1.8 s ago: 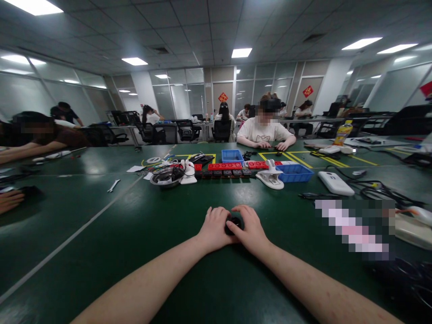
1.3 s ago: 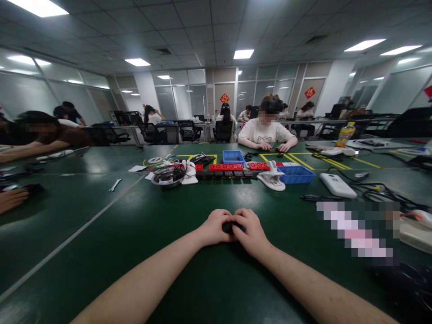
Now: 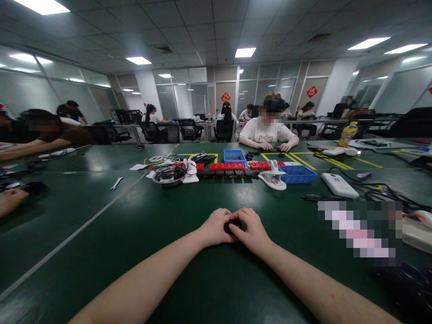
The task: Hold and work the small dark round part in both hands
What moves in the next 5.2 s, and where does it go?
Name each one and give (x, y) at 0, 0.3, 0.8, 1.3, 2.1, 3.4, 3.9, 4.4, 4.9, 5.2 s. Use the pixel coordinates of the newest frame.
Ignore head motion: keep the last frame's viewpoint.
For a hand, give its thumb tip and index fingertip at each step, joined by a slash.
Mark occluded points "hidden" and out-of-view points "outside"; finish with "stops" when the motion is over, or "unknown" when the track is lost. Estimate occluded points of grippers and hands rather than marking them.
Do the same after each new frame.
left hand: (237, 240)/(238, 224) (234, 241)/(236, 233) (241, 244)/(235, 221) (234, 239)/(238, 224) (239, 241)/(232, 222) (239, 243)/(239, 218) (239, 237)/(233, 227) (234, 240)/(236, 232) (241, 246)/(238, 222) (240, 242)/(234, 227)
right hand: (233, 225)/(231, 222) (237, 232)/(230, 237) (230, 225)/(235, 216) (230, 227)/(231, 220) (231, 223)/(235, 216) (237, 226)/(230, 217) (232, 223)/(236, 221) (237, 228)/(231, 228) (233, 224)/(234, 217) (230, 226)/(235, 222)

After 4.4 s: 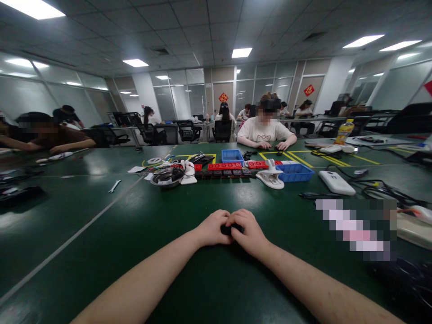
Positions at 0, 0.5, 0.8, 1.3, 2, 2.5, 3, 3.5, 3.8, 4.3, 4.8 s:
left hand: (231, 240)/(234, 232) (239, 245)/(236, 222) (238, 242)/(232, 227) (231, 240)/(235, 229) (239, 245)/(234, 222) (233, 243)/(235, 229) (237, 249)/(235, 219) (238, 241)/(232, 227) (235, 244)/(236, 228) (235, 248)/(237, 223) (238, 243)/(232, 228)
right hand: (234, 228)/(228, 228) (230, 224)/(231, 216) (227, 226)/(233, 222) (234, 228)/(226, 228) (229, 224)/(233, 221) (232, 230)/(227, 228) (229, 227)/(229, 219) (229, 223)/(232, 223) (233, 227)/(226, 226) (234, 231)/(225, 230) (227, 225)/(231, 224)

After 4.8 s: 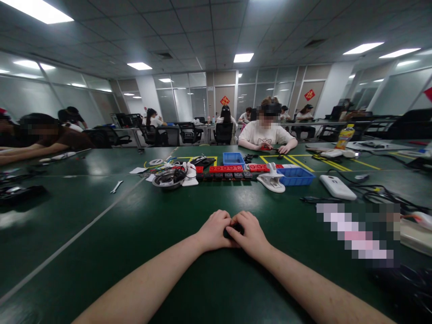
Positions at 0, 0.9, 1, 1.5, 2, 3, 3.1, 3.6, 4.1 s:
left hand: (240, 246)/(234, 231) (236, 250)/(238, 223) (238, 250)/(236, 224) (234, 243)/(235, 229) (231, 245)/(233, 237) (236, 242)/(236, 229) (234, 241)/(235, 231) (239, 249)/(236, 219) (236, 242)/(237, 226)
right hand: (228, 227)/(232, 227) (232, 231)/(228, 223) (231, 228)/(232, 220) (228, 229)/(232, 226) (235, 235)/(226, 241) (231, 228)/(231, 226) (235, 229)/(229, 230) (232, 228)/(231, 220) (231, 226)/(233, 224)

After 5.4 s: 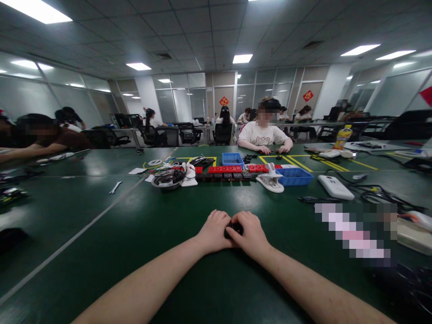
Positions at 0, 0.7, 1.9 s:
right hand: (229, 229)/(233, 225) (236, 236)/(226, 230) (235, 235)/(228, 235)

